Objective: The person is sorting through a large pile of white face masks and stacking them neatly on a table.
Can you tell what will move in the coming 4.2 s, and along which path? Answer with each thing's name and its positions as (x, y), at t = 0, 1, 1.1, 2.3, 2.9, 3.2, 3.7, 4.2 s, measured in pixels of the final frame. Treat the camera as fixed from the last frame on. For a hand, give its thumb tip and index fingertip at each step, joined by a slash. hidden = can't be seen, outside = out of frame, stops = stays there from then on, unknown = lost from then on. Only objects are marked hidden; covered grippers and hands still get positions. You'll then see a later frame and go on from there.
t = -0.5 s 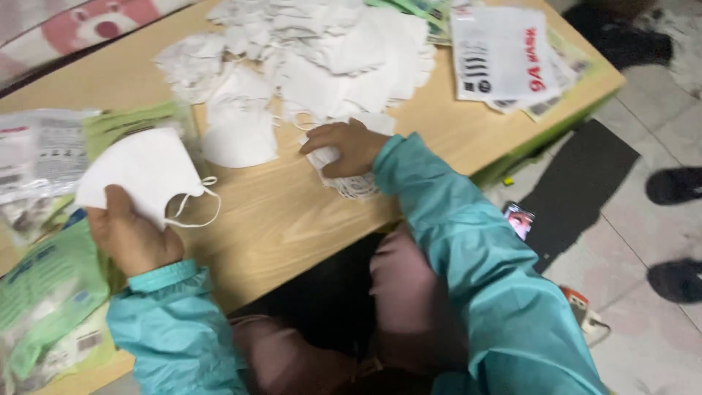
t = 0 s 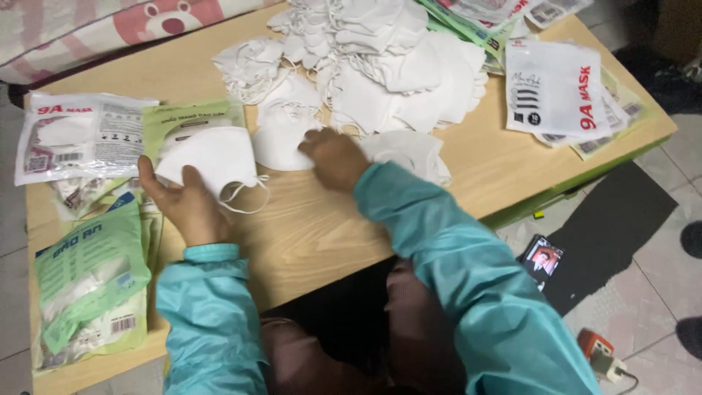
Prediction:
small stack of white face masks: (213, 160) (250, 181) (248, 181) (221, 187) (244, 185) (238, 181) (238, 180) (260, 189)
white folded face mask: (283, 140) (286, 156) (284, 154) hidden hidden hidden hidden hidden
white folded face mask: hidden hidden hidden hidden (283, 131) (283, 131) (289, 93) (262, 181)
left hand: (184, 170)/(136, 161) (208, 153)/(227, 155) (205, 152)/(226, 156) (197, 184)/(197, 171) (221, 186)/(210, 168) (211, 188)/(204, 167) (210, 188)/(205, 171) (224, 185)/(224, 180)
right hand: (321, 162)/(304, 150) (292, 145)/(286, 147) (293, 140)/(290, 143) (311, 130)/(321, 131) (292, 168)/(285, 146) (299, 157)/(295, 149) (316, 99)/(310, 95) (291, 147)/(287, 143)

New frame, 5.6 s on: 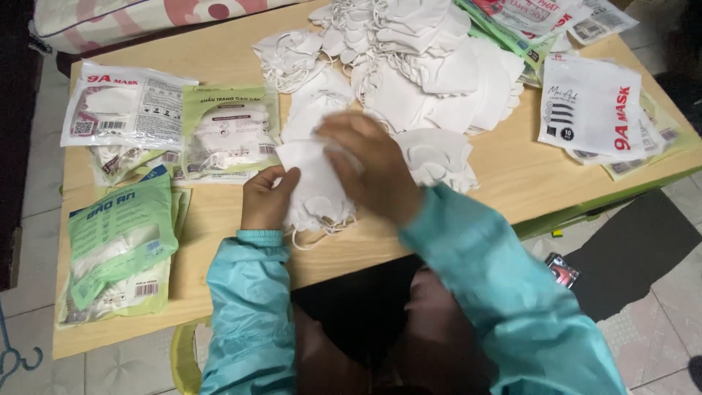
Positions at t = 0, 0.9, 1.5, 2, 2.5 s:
small stack of white face masks: (315, 184) (326, 187) (335, 195) (336, 189) (332, 186)
left hand: (294, 173)/(291, 174) (299, 179)/(298, 178) (312, 183)/(310, 184) (310, 177)/(313, 177) (303, 179)/(302, 172)
right hand: (330, 161)/(317, 150) (422, 298)/(424, 292) (430, 150)/(451, 130) (435, 147)/(454, 127) (442, 143)/(457, 130)

